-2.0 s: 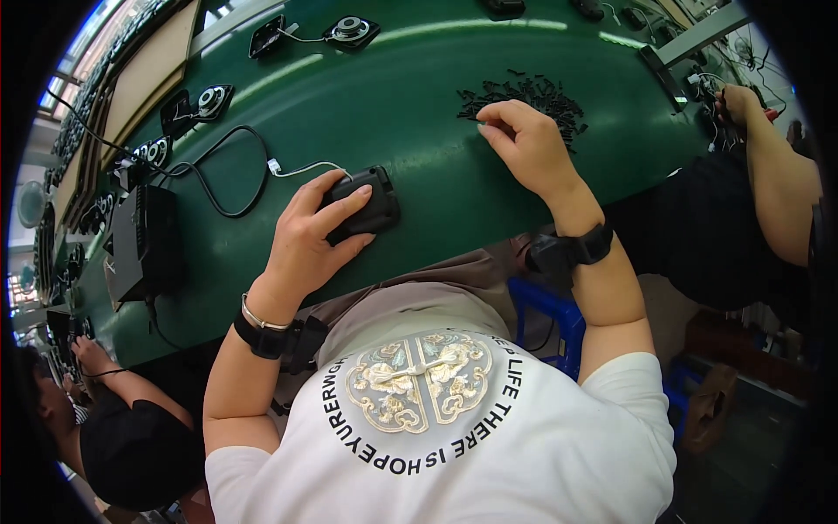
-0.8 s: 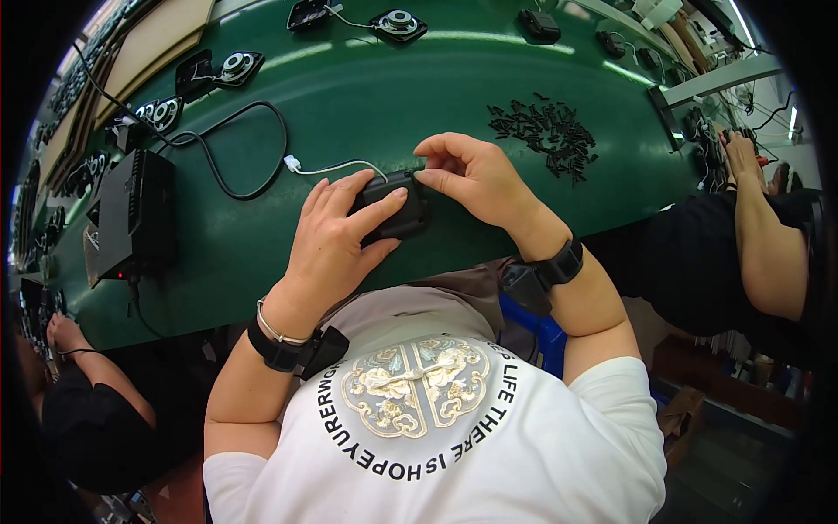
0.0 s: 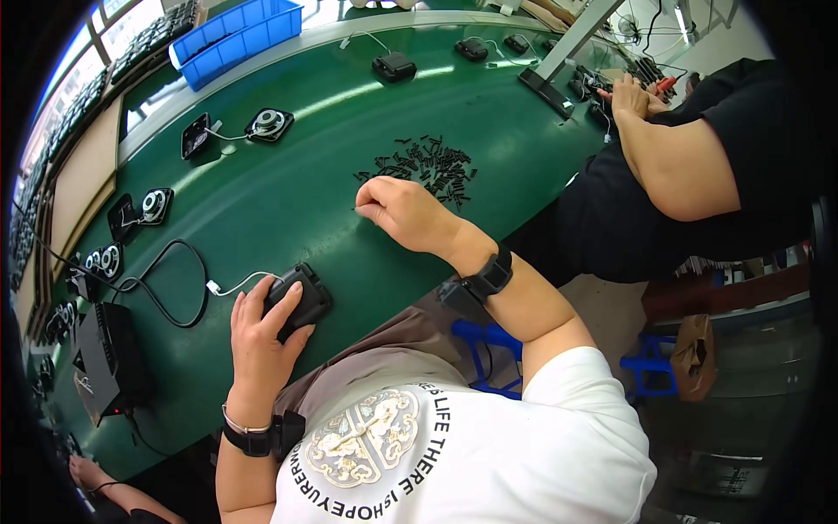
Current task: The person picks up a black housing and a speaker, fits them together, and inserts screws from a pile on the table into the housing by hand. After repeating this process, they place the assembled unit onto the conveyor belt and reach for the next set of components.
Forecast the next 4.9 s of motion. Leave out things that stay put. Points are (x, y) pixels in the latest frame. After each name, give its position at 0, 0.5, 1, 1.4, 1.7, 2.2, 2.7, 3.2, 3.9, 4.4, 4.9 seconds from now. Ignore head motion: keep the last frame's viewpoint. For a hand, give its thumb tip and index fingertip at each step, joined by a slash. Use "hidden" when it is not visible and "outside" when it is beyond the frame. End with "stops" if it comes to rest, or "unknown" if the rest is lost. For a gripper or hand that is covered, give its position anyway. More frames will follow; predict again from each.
black housing with white lead: (299, 299) (284, 308) (285, 307) (287, 306) (287, 306) (281, 312) (274, 312) (281, 307) (287, 306) (277, 310) (276, 314)
small black screw: (354, 208) (315, 262) hidden hidden hidden hidden hidden hidden hidden hidden hidden
small black screw: hidden hidden hidden hidden hidden hidden hidden hidden hidden (315, 313) (332, 307)
left hand: (300, 333)/(294, 288) (314, 322)/(306, 279) unknown
right hand: (361, 210)/(367, 204) (319, 265)/(328, 260) (331, 296)/(339, 284) (356, 199)/(360, 190) (367, 182)/(367, 173) (284, 277)/(279, 271) (281, 276)/(280, 269) (282, 279)/(279, 271) (368, 165)/(368, 156) (317, 311)/(314, 304) (334, 297)/(331, 302)

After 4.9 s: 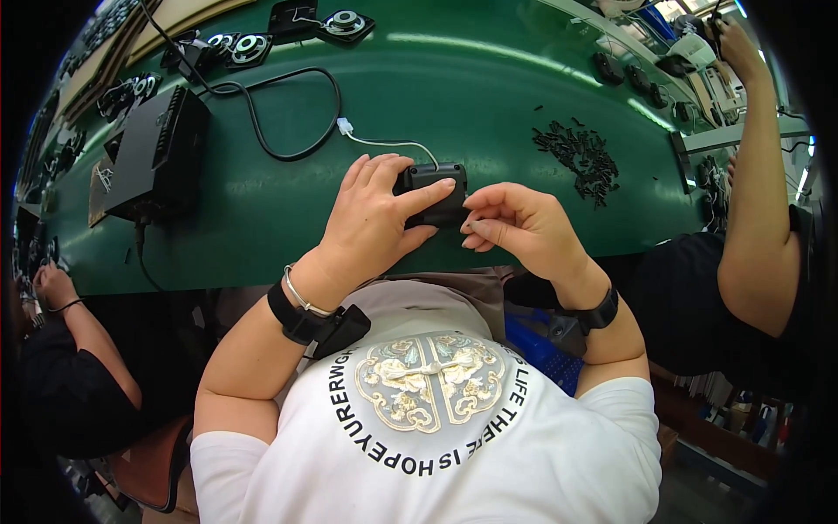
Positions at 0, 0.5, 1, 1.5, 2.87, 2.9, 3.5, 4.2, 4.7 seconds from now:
black housing with white lead: (432, 195) (433, 193) (434, 193) (430, 197) (526, 35) (526, 36) (531, 26) stops
black housing with white lead: (199, 58) (199, 58) (199, 58) (199, 58) (199, 58) (199, 58) (203, 47) (207, 36) (173, 5)
round speaker on black plate: (249, 48) (249, 48) (249, 48) (249, 48) (249, 48) (249, 48) (249, 48) (262, 51) (260, 33)
small black screw: (467, 224) (425, 225) hidden hidden hidden hidden hidden hidden hidden
left hand: (423, 228)/(449, 185) (429, 224)/(451, 185) (426, 225)/(450, 185) (406, 232)/(436, 188) (527, 38)/(524, 36) (531, 41)/(525, 39) (231, 30)/(234, 28) (212, 46)/(218, 41) (198, 4)/(204, 7)
right hand: (475, 216)/(469, 219) (433, 227)/(437, 219) (440, 230)/(435, 222) (552, 208)/(555, 201) (560, 229)/(562, 222) (560, 229)/(561, 222) (434, 102)/(422, 71) (269, 73)/(276, 38) (264, 56)/(272, 12)

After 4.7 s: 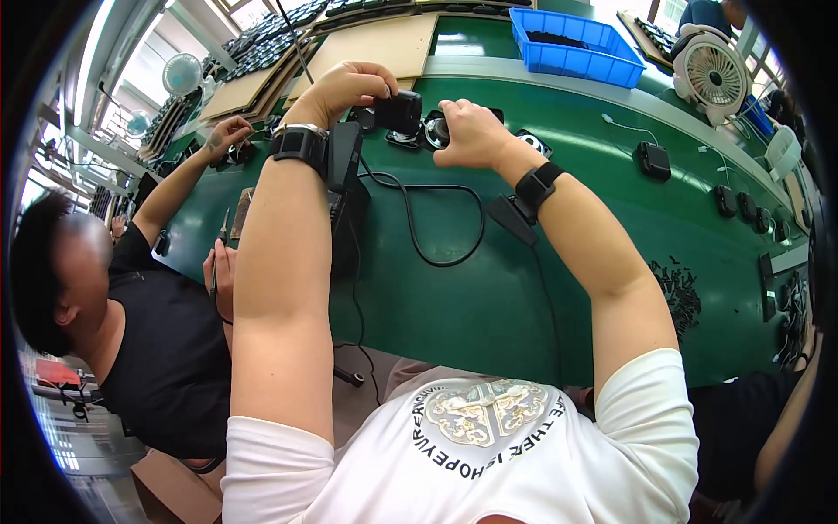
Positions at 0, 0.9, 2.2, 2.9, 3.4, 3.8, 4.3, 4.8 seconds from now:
black housing with white lead: (398, 111) (527, 314) (549, 318) (549, 321) (544, 318) (548, 317) (547, 320) (546, 324)
round speaker on black plate: (440, 132) (545, 326) hidden hidden hidden hidden hidden hidden
small black screw: hidden (623, 237) (623, 237) (623, 237) (623, 237) (604, 256) (576, 283) (561, 294)
left hand: (386, 88)/(391, 92) (501, 259)/(513, 256) (521, 326)/(576, 268) (527, 332)/(577, 274) (536, 349)/(555, 319) (538, 336)/(555, 309) (532, 345)/(556, 321) (532, 350)/(557, 326)
right hand: (442, 155)/(447, 110) (538, 355)/(580, 288) (546, 335)/(569, 289) (549, 347)/(565, 292) (531, 332)/(561, 285) (619, 231)/(628, 224) (580, 285)/(578, 280) (563, 296)/(564, 291)

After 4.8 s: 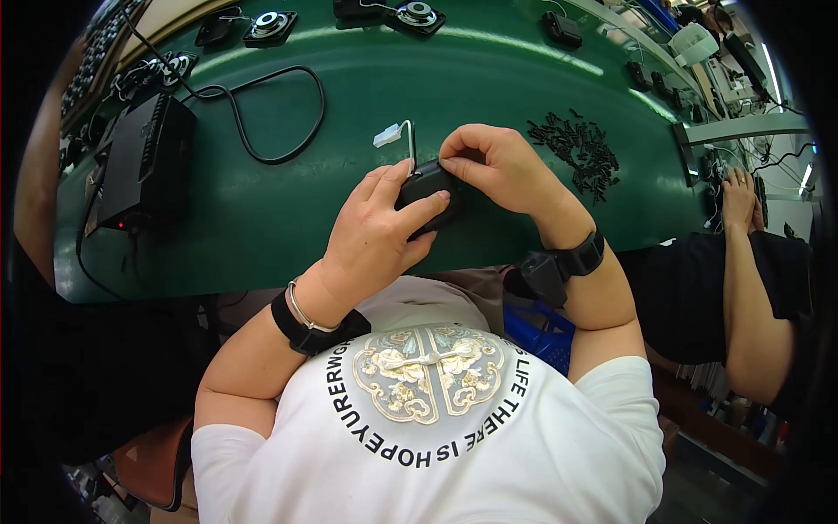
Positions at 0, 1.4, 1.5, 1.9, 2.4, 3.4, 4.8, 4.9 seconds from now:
right hand: (444, 163)/(443, 157) (467, 207)/(465, 201) (463, 207)/(462, 201) (514, 137)/(519, 122) (503, 130)/(500, 125) (518, 159)/(525, 154) (411, 173)/(411, 164) (410, 175)/(410, 166)

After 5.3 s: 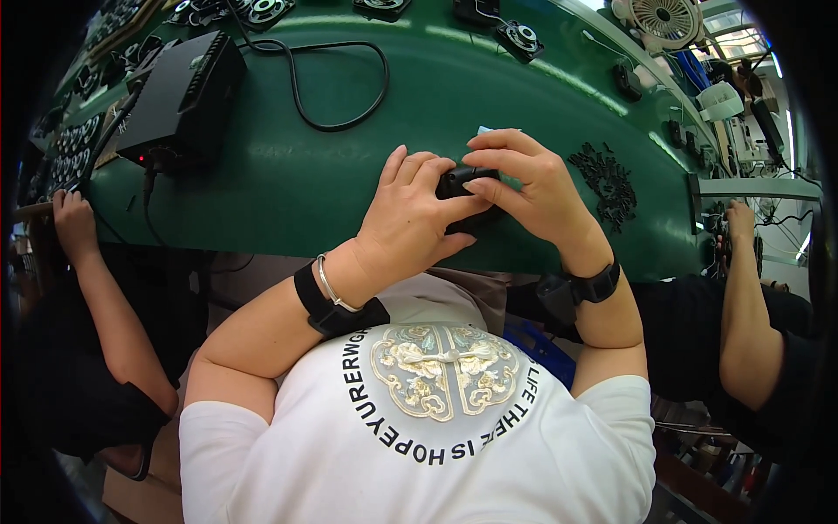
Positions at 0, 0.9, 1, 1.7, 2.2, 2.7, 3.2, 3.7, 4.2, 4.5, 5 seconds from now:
black housing with white lead: (469, 194) (579, 50) stops
black housing with white lead: outside outside outside outside outside outside outside (446, 47) (413, 58) (423, 66) (498, 94)
round speaker on black plate: (382, 5) (382, 5) (382, 5) (382, 5) (382, 5) (365, 1) (432, 20) (473, 115) (439, 139) (447, 141) (447, 141)
left hand: (456, 233)/(484, 205) (568, 62)/(578, 42) (569, 60)/(577, 45) (583, 61)/(585, 61) outside outside outside (454, 58)/(463, 36) (365, 30)/(414, 40) (366, 47)/(416, 46) (446, 71)/(462, 52)
right hand: (476, 179)/(469, 158) (563, 236)/(571, 237) (562, 237)/(569, 239) (571, 246)/(574, 245) (519, 145)/(523, 121) (369, 31)/outside (439, 33)/(453, 1) (465, 125)/(486, 86) (435, 165)/(461, 104) (434, 160)/(473, 93) (445, 116)/(463, 82)

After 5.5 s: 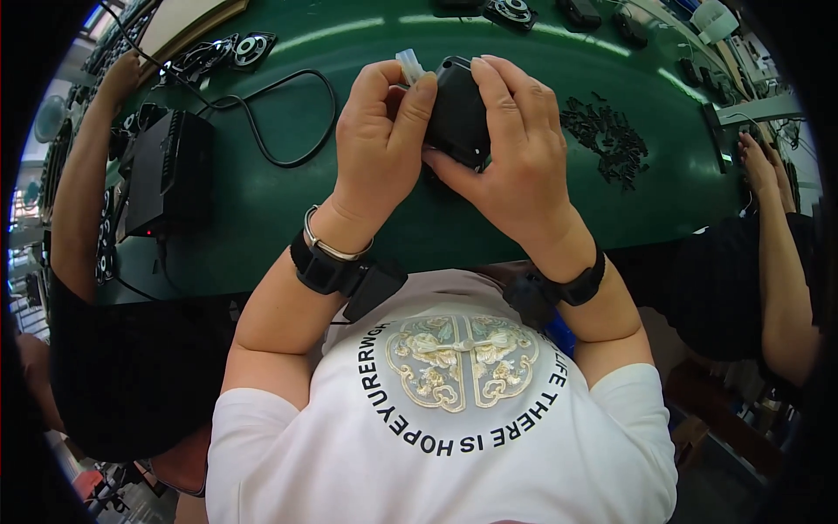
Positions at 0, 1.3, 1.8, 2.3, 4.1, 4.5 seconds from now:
black housing with white lead: (458, 113) (467, 157) (452, 158) (465, 157) (447, 176) (442, 181)
left hand: (426, 83)/(419, 78) (439, 192)/(443, 91) (431, 189)/(431, 87) (455, 185)/(453, 85) (445, 210)/(457, 164) (426, 211)/(452, 166)
right hand: (435, 145)/(476, 62) (474, 187)/(458, 121) (465, 189)/(446, 124) (491, 180)/(464, 118) (460, 218)/(465, 143) (459, 201)/(436, 139)

